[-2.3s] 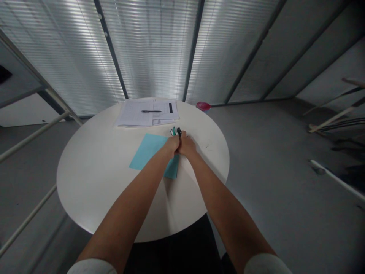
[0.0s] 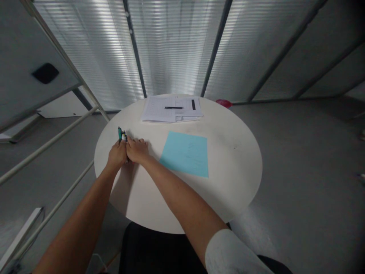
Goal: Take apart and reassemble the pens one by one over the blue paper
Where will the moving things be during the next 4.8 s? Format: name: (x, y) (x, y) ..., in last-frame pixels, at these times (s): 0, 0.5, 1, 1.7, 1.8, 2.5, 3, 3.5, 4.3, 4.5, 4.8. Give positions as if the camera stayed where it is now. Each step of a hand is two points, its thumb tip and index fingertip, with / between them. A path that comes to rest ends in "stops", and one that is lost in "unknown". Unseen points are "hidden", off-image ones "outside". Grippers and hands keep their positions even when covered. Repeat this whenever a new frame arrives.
bunch of assorted pens: (123, 138) (128, 140) (128, 142) (130, 146) stops
blue paper sheet: (185, 153) (185, 153) (185, 153) (184, 152) (182, 149) (167, 140) stops
left hand: (127, 145)/(128, 145) (129, 146)/(128, 148) (131, 148)/(128, 143) (131, 150)/(126, 143) (131, 150)/(125, 143) (128, 150)/(122, 144) (135, 152)/(133, 142) (174, 176)/(174, 161) (173, 175)/(174, 160) (173, 175)/(173, 160) (166, 171)/(167, 165)
right hand: (126, 143)/(127, 138) (130, 142)/(133, 135) (134, 144)/(132, 138) (167, 158)/(171, 147) (165, 156)/(169, 146) (178, 144)/(177, 136) (205, 155)/(202, 148) (187, 172)/(188, 156) (186, 172)/(188, 156) (187, 172)/(188, 157) (191, 165)/(189, 155)

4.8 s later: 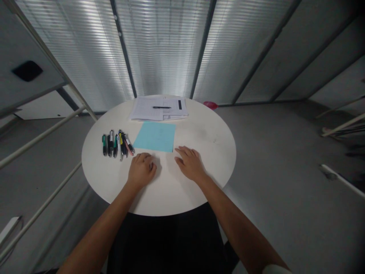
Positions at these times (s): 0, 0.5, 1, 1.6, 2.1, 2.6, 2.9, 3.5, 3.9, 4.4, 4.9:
blue paper sheet: (156, 137) (163, 137) (171, 140) stops
white pen (main barrel): (120, 149) (120, 149) (120, 149) hidden hidden hidden hidden (119, 147) (120, 146) (169, 145) (174, 132)
left hand: (154, 164)/(155, 159) (150, 163)/(152, 162) (149, 163)/(152, 160) (142, 157)/(144, 154) (121, 143)/(113, 143) (121, 143)/(115, 145) (121, 143)/(116, 145) (117, 141)/(115, 145) (115, 138)/(115, 143) (170, 139)/(166, 143) (165, 135)/(164, 137)
right hand: (176, 158)/(174, 149) (172, 163)/(167, 154) (185, 159)/(180, 153) (165, 142)/(162, 141) (164, 144)/(161, 143) (163, 145)/(160, 144) (163, 145)/(160, 144) (163, 145)/(159, 144) (163, 144)/(159, 143) (171, 130)/(169, 134) (183, 125)/(183, 128)

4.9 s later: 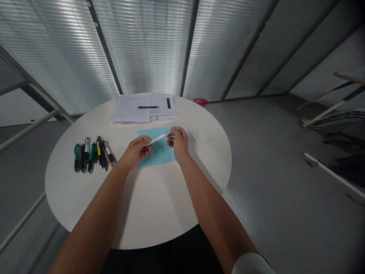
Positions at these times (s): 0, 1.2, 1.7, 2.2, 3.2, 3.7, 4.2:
white pen (main barrel): (160, 137) (153, 133) stops
left hand: (151, 141)/(149, 143) (139, 136)/(138, 135) (138, 136)/(137, 134) (137, 134)/(136, 134) (138, 134)/(138, 133) stops
right hand: (171, 128)/(172, 131) (169, 128)/(167, 129) (168, 131)/(167, 128) (166, 131)/(166, 129) (163, 130)/(163, 131) stops

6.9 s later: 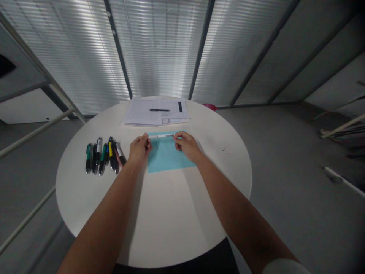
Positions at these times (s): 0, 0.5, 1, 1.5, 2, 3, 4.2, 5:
left hand: (149, 132)/(146, 140) (151, 133)/(148, 138) (150, 133)/(148, 139) (149, 134)/(148, 138) (149, 135)/(148, 136) (147, 133)/(151, 134) stops
right hand: (174, 139)/(175, 138) (176, 134)/(175, 136) (175, 137)/(174, 133) (178, 130)/(175, 137) (175, 137)/(175, 135) (175, 134)/(174, 137) (175, 134)/(174, 137) (174, 137)/(174, 135)

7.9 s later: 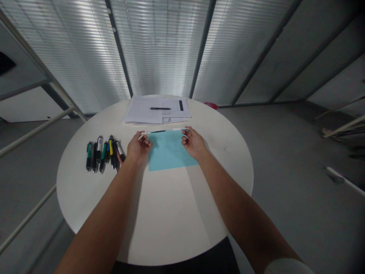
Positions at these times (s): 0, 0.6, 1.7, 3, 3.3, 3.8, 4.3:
white pen (main barrel): (181, 129) (179, 133) (179, 132) (179, 132) (175, 137) stops
white pen tip section: (141, 136) hidden hidden hidden hidden (159, 143) (159, 143)
thin dark pen refill: (157, 132) (163, 141) (160, 142) (162, 146) stops
left hand: (141, 131)/(143, 132) (159, 142)/(159, 139) (158, 143)/(163, 141) (161, 148)/(165, 145) (161, 149)/(165, 145) (136, 136)/(142, 133) (137, 135)/(140, 132)
right hand: (187, 126)/(187, 128) (187, 125)/(186, 129) (187, 127)/(185, 128) (182, 137)/(182, 135) (181, 141)/(179, 140) (181, 138)/(179, 137) (182, 137)/(179, 137)

